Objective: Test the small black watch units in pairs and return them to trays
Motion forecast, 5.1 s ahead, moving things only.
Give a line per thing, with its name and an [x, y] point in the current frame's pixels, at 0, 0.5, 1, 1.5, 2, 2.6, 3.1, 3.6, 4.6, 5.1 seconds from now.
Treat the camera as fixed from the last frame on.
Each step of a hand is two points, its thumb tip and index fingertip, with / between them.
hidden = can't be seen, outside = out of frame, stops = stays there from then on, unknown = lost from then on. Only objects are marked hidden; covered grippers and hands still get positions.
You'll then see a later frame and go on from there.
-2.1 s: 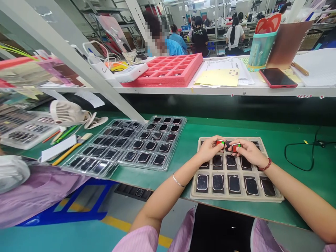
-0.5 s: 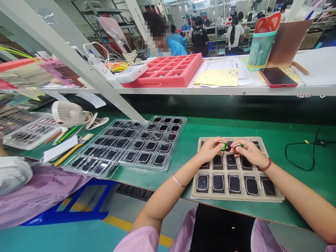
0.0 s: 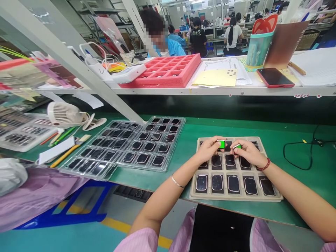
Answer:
small black smartwatch unit: [221, 145] [222, 145] [222, 145] [221, 144] [220, 144] [219, 140] [215, 135] [222, 142] stops
small black smartwatch unit: [237, 148] [238, 148] [236, 148] [234, 147] [235, 147] [239, 139] [242, 135] [236, 139] [234, 145] [234, 142]
left hand: [224, 142]/[227, 141] [223, 148]/[228, 139] [224, 149]/[228, 139] [224, 148]/[227, 138] [224, 149]/[226, 139] [223, 147]/[223, 133] [213, 131]/[223, 136] [224, 143]/[225, 132] [228, 149]/[227, 137] [226, 144]/[226, 137]
right hand: [233, 150]/[232, 150] [234, 152]/[231, 148] [234, 153]/[229, 146] [235, 153]/[228, 145] [235, 151]/[227, 143] [238, 145]/[235, 132] [246, 133]/[236, 137] [238, 141]/[233, 132] [233, 151]/[228, 142] [235, 145]/[231, 137]

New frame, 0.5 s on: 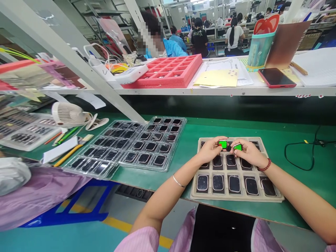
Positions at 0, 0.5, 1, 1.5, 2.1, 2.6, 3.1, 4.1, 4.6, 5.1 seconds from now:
small black smartwatch unit: [223, 145] [222, 145] [221, 144] [220, 144] [219, 140] [216, 135] [223, 142] [224, 144] [224, 142] [221, 144]
small black smartwatch unit: [238, 148] [236, 148] [234, 147] [235, 147] [239, 139] [243, 136] [236, 139] [234, 145] [234, 142] [236, 145]
left hand: [223, 148]/[228, 139] [224, 150]/[228, 139] [225, 149]/[227, 139] [224, 149]/[226, 139] [223, 147]/[223, 133] [213, 131]/[223, 136] [224, 143]/[225, 132] [228, 149]/[227, 137] [226, 144]/[226, 137] [224, 148]/[225, 139]
right hand: [234, 152]/[231, 148] [234, 153]/[229, 146] [235, 153]/[229, 145] [235, 151]/[227, 143] [238, 145]/[235, 132] [246, 133]/[236, 137] [238, 141]/[233, 132] [233, 151]/[228, 142] [235, 145]/[231, 137] [236, 145]/[231, 140]

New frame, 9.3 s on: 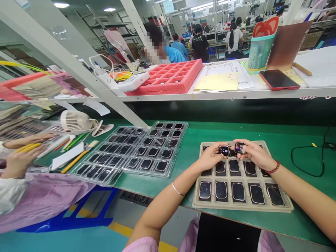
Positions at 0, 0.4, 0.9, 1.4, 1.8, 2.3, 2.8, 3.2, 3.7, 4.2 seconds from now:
left hand: [225, 158]/[229, 146] [225, 159]/[228, 146] [225, 159]/[228, 145] [225, 149]/[229, 147] [224, 148]/[228, 148] [225, 158]/[229, 146] [225, 155]/[230, 148] stops
right hand: [241, 146]/[234, 142] [238, 156]/[233, 146] [240, 156]/[234, 149] [239, 149]/[233, 150] [239, 148]/[232, 147] [238, 156]/[231, 145] [237, 152]/[231, 147] [238, 152]/[231, 147] [238, 152]/[231, 146] [238, 155]/[230, 146]

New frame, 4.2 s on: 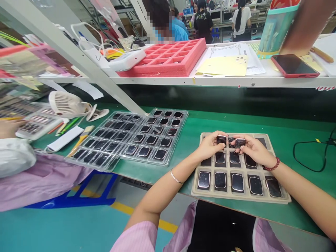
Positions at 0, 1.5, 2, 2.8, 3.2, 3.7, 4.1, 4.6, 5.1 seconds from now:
small black smartwatch unit: [240, 143] [240, 144] [239, 144] [240, 140] [236, 145] [236, 145] [235, 146] [240, 139] [248, 144]
left hand: [227, 145]/[228, 138] [226, 145]/[229, 137] [225, 147]/[229, 136] [228, 145]/[231, 133] [231, 154]/[231, 136] [231, 154]/[231, 137] [230, 153]/[230, 137] [228, 144]/[228, 134] [221, 142]/[222, 140]
right hand: [240, 147]/[232, 137] [240, 147]/[232, 138] [239, 150]/[231, 139] [241, 142]/[235, 131] [237, 149]/[231, 139] [236, 150]/[230, 140] [237, 150]/[231, 140] [241, 143]/[235, 133] [248, 140]/[244, 139]

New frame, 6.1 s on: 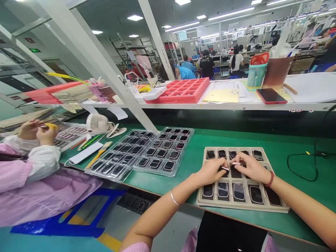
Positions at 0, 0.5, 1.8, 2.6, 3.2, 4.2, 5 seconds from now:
small black smartwatch unit: [224, 171] [225, 144] [227, 151] stops
small black smartwatch unit: [236, 165] [241, 147] [238, 150] [239, 152] [241, 150] [240, 152] [240, 147]
left hand: [226, 169]/[228, 167] [230, 146]/[229, 142] [229, 152]/[230, 146] [225, 159]/[230, 148] [226, 158]/[230, 148] [226, 156]/[231, 147] [226, 155]/[231, 145]
right hand: [236, 165]/[239, 164] [238, 149]/[237, 145] [239, 150]/[233, 146] [240, 154]/[233, 146] [242, 154]/[238, 145] [240, 150]/[235, 145] [242, 148]/[236, 142]

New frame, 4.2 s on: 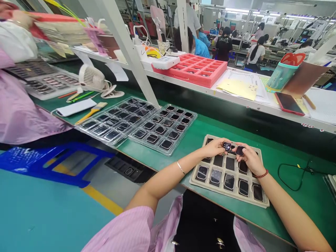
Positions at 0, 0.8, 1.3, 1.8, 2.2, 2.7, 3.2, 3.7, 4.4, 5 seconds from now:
small black smartwatch unit: [227, 146] [227, 145] [227, 144] [228, 147] [225, 153] [227, 156] hidden hidden hidden hidden
small black smartwatch unit: [240, 150] [241, 146] [240, 148] [243, 146] [241, 147] [237, 150] [235, 148] [239, 159] [234, 151] [238, 155]
black charging cable: [294, 173] [294, 173] [294, 173] [294, 173] [294, 173] [294, 173] [294, 170] [291, 170] [282, 170] [289, 163]
left hand: [225, 151]/[232, 143] [226, 150]/[232, 142] [228, 148]/[232, 141] [234, 143]/[233, 144] [235, 147]/[233, 152] [237, 152]/[233, 158] [233, 149]/[230, 154] [235, 156]/[239, 152] [235, 155]/[237, 152] [233, 151]/[236, 150]
right hand: [241, 149]/[236, 143] [243, 148]/[238, 140] [242, 149]/[237, 142] [246, 149]/[241, 141] [244, 150]/[239, 141] [237, 151]/[232, 144] [333, 139]/[330, 142] [257, 158]/[254, 159] [242, 150]/[239, 149] [253, 152]/[252, 155]

